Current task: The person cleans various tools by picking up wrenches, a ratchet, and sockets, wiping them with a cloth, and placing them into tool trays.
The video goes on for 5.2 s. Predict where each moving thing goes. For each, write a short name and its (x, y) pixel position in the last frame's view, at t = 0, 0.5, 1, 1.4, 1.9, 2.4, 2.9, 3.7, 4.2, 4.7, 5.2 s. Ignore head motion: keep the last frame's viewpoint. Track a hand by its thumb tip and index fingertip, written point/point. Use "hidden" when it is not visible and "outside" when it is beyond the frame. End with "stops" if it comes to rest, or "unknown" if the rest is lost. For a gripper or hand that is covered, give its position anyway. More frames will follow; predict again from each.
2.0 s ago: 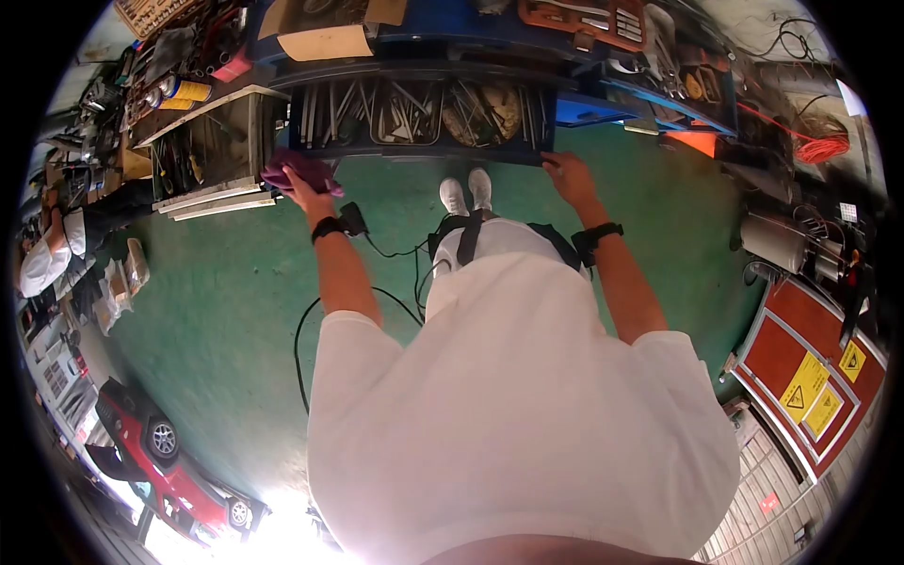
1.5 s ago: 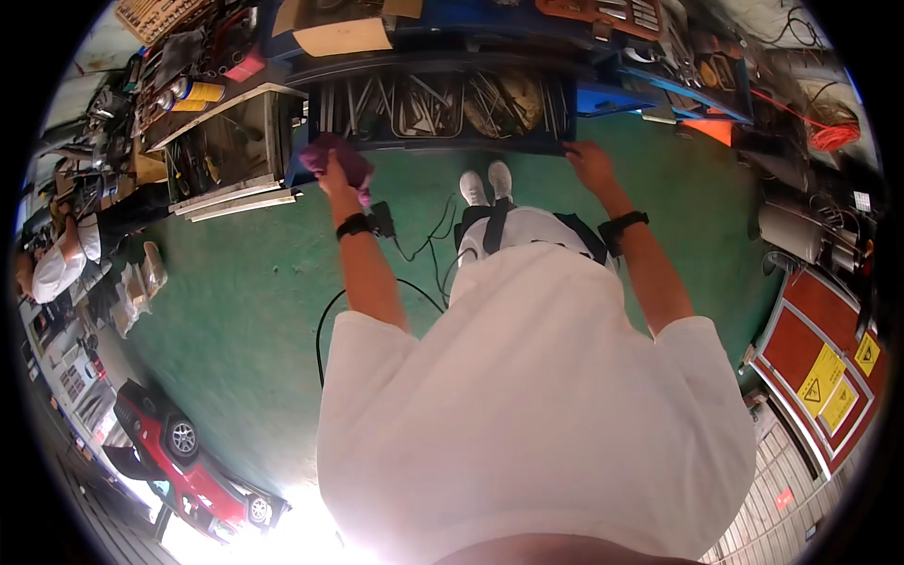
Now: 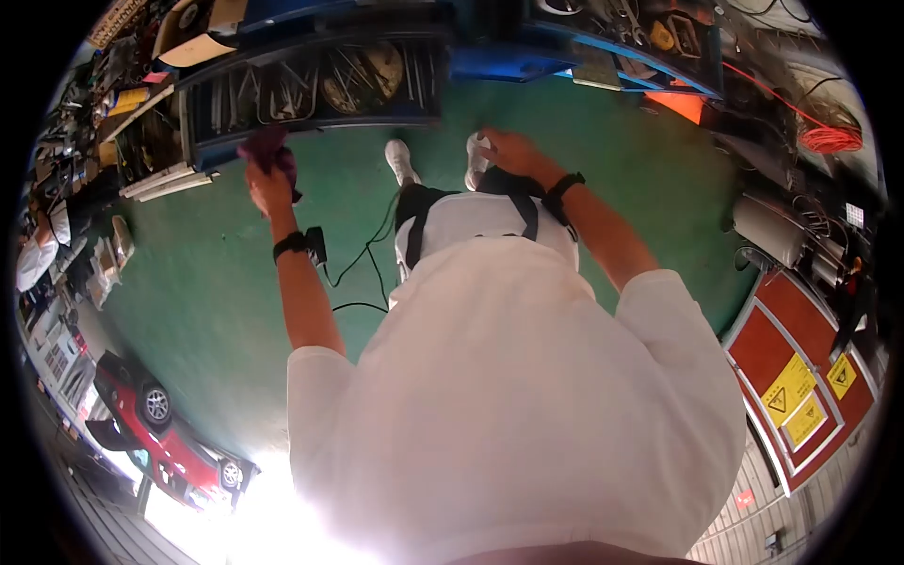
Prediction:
purple cloth: (268, 153) (321, 133) (404, 118) (447, 125) (437, 74) (451, 93) (448, 66) (465, 59) (469, 62) (530, 66) (537, 89)
blue cabinet door: (506, 64) (506, 64) (506, 64) (506, 64) (506, 64) (506, 64) (506, 64) (506, 64) (506, 64) (506, 64) (492, 82)
left hand: (271, 158)/(254, 151) (336, 139)/(316, 130) (430, 123)/(412, 119) (449, 131)/(450, 132) (364, 112)/(371, 127) (365, 114)/(371, 131) (367, 114)/(370, 139) (364, 116)/(374, 140) (423, 103)/(424, 115) (586, 83)/(571, 79) (558, 105)/(545, 112)
right hand: (481, 152)/(479, 131) (549, 169)/(550, 147) (442, 162)/(437, 115) (452, 144)/(443, 103) (447, 87)/(437, 49) (467, 96)/(450, 74) (453, 78)/(460, 56) (480, 61)/(463, 44) (487, 57)/(470, 44) (542, 53)/(522, 50) (542, 75)/(525, 74)

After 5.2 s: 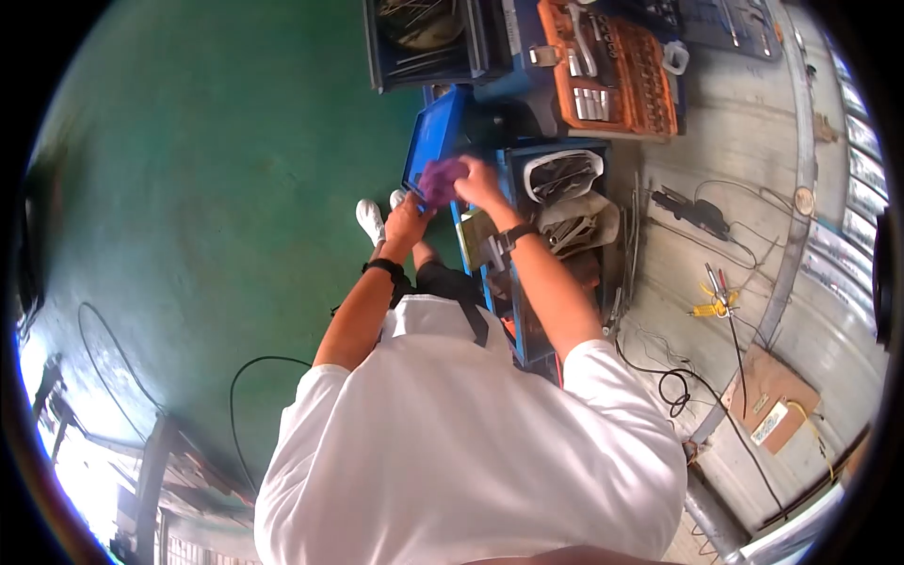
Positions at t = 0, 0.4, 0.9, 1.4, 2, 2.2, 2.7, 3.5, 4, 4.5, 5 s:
purple cloth: (442, 181) (435, 104) (437, 102) (439, 105) (436, 134) (429, 185) (448, 138) (443, 208) (460, 173) (448, 231) (443, 192)
blue cabinet door: (435, 138) (425, 158) (429, 154) (425, 156) (424, 165) (433, 140) (425, 165) (435, 142) stops
left hand: (432, 210)/(419, 202) (441, 207)/(421, 201) (438, 208)/(420, 205) (439, 213)/(420, 210) (431, 218)/(414, 219) (431, 219)/(414, 220) (427, 224)/(410, 224) (427, 227)/(417, 204) (434, 218)/(428, 202) (429, 217)/(424, 205) (436, 238)/(415, 196)
right hand: (460, 180)/(455, 166) (444, 117)/(458, 80) (447, 113)/(459, 96) (447, 118)/(461, 88) (443, 146)/(450, 125) (437, 195)/(443, 175) (447, 152)/(457, 142) (459, 207)/(453, 207) (463, 182)/(462, 173) (466, 234)/(464, 219) (449, 208)/(448, 185)

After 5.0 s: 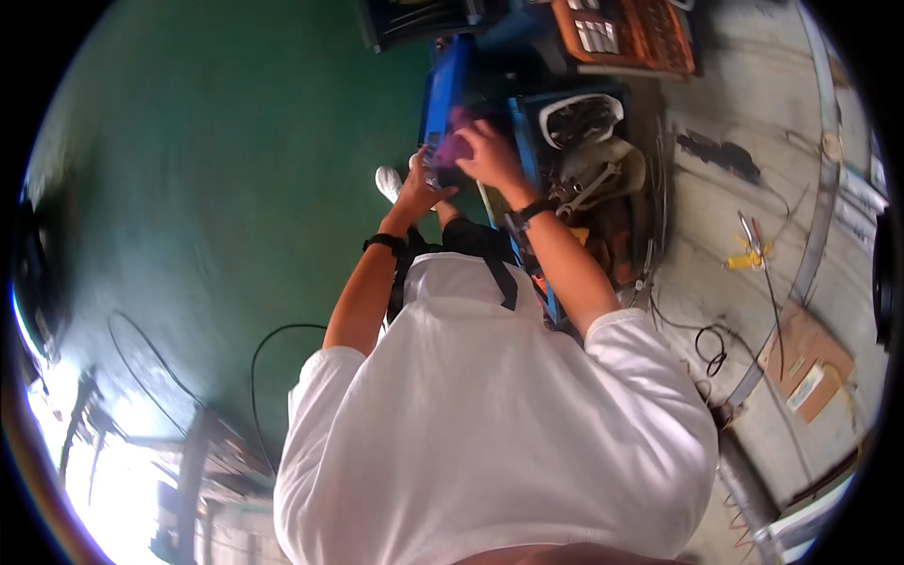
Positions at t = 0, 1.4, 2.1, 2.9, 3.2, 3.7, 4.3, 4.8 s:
purple cloth: (453, 143) (467, 153) (456, 166) (503, 176) (556, 203) (573, 214) (519, 179) (564, 186)
blue cabinet door: (445, 93) (468, 97) stops
left hand: (452, 192)/(426, 151) (481, 165)/(458, 135) (465, 175)/(449, 152) (510, 197)/(500, 164) (563, 210)/(561, 212) (571, 239)/(579, 205) (502, 192)/(514, 160) (549, 196)/(559, 168)
right hand: (462, 158)/(457, 134) (576, 146)/(577, 140) (574, 134)/(577, 124) (573, 142)/(579, 128) (595, 182)/(600, 175) (578, 210)/(583, 205) (560, 230)/(573, 213) (573, 226)/(582, 217)

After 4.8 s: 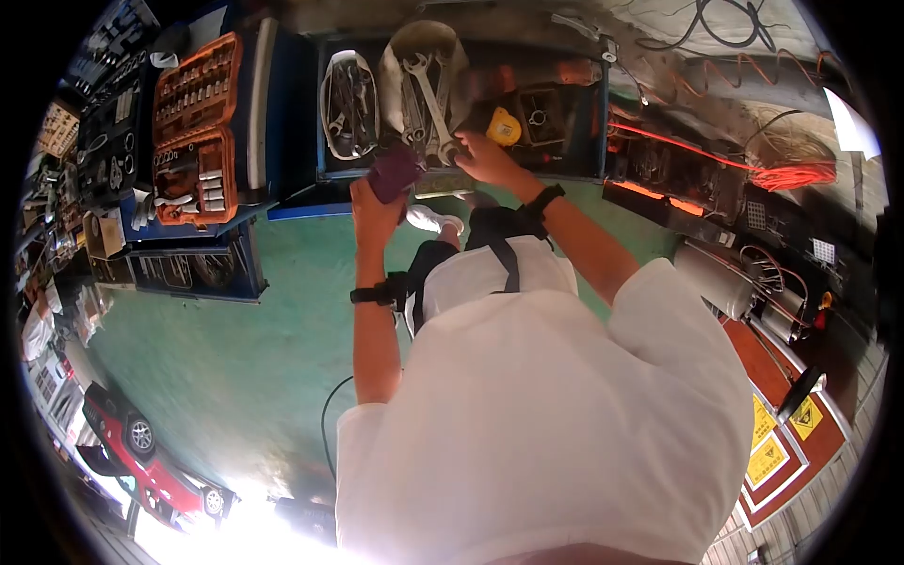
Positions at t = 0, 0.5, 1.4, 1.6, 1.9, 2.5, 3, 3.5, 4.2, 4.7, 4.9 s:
purple cloth: (395, 171) (368, 173) (378, 208) (376, 213) (374, 217) (373, 217) (373, 216) (371, 216) (371, 218) (370, 220) (364, 215)
left hand: (400, 194)/(372, 176) (356, 195)/(342, 172) (373, 221)/(359, 197) (370, 226)/(356, 202) (369, 232)/(356, 210) (369, 229)/(356, 207) (370, 230)/(354, 210) (369, 229)/(354, 209) (369, 230)/(354, 210) (369, 232)/(351, 211) (370, 232)/(348, 216)
right hand: (457, 159)/(456, 135) (438, 149)/(451, 143) (365, 96)/(360, 80) (361, 95)/(358, 80) (359, 97)/(357, 76) (361, 95)/(360, 88) (349, 90)/(361, 81) (355, 125)/(365, 116) (371, 97)/(373, 90) (373, 91)/(375, 86) (362, 82)/(374, 78)

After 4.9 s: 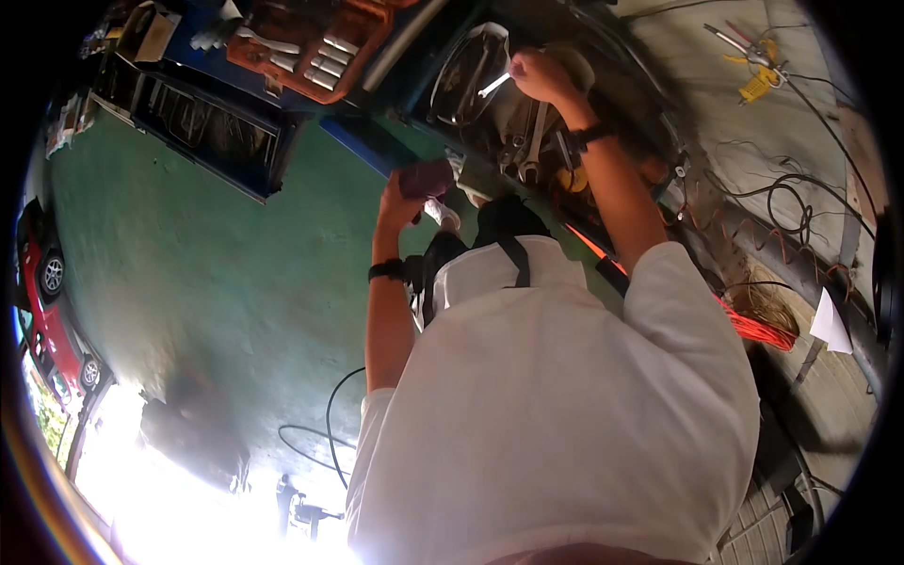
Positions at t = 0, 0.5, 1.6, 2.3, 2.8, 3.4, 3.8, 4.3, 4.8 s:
purple cloth: (427, 179) (402, 181) (372, 260) (394, 307) (424, 320) (336, 362) (393, 373) (399, 366) (393, 359)
small silver wrench: (496, 85) (469, 150) (394, 223) (443, 296) (473, 298) (514, 302) (457, 354) (430, 359) (432, 338)
left hand: (424, 198)/(410, 171) (392, 197)/(392, 150) (383, 271)/(366, 222) (402, 320)/(398, 293) (431, 330)/(423, 310) (334, 353)/(324, 335) (398, 379)/(382, 343) (411, 366)/(397, 344) (395, 366)/(383, 330)
right hand: (509, 68)/(519, 71) (496, 138)/(493, 133) (404, 231)/(418, 218) (452, 304)/(474, 287) (457, 325)/(468, 313) (515, 324)/(532, 324) (477, 365)/(504, 367) (437, 370)/(451, 359) (459, 357)/(446, 343)

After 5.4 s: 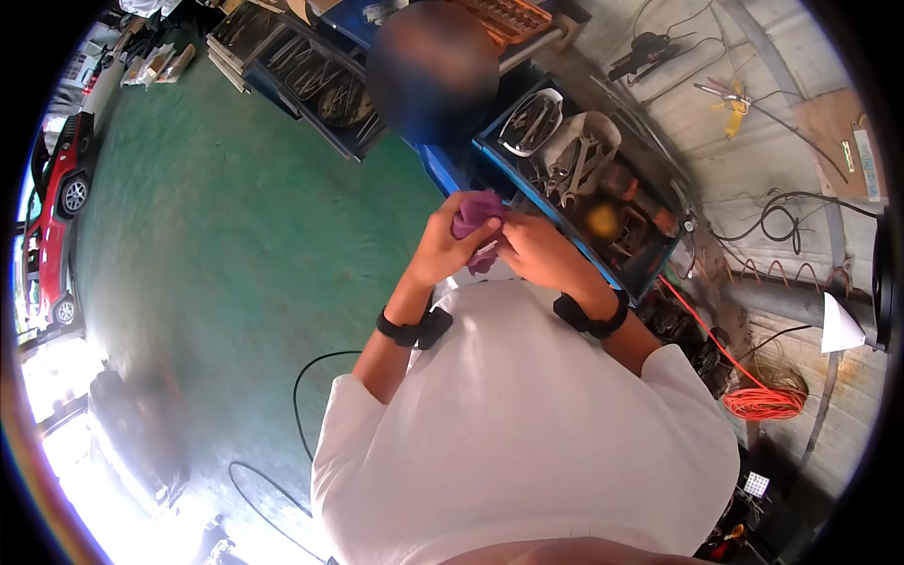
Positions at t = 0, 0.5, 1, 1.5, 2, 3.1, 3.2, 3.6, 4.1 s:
purple cloth: (477, 226) (492, 230) (501, 244) (513, 244) (511, 240) (475, 223) (483, 231) (486, 236) (475, 244)
small silver wrench: hidden hidden hidden hidden (544, 242) (532, 228) (511, 239) (508, 229) (506, 219)
left hand: (501, 223)/(491, 204) (507, 222)/(500, 208) (521, 232)/(523, 222) (524, 232)/(527, 220) (491, 209)/(519, 218) (437, 193)/(473, 191) (447, 194)/(480, 196) (498, 217)/(500, 216) (491, 252)/(477, 243)
right hand: (499, 244)/(501, 238) (520, 201)/(513, 189) (527, 217)/(526, 210) (538, 218)/(540, 214) (558, 213)/(558, 206) (566, 211)/(552, 200) (544, 215)/(531, 206) (511, 210)/(503, 199) (522, 207)/(514, 201)

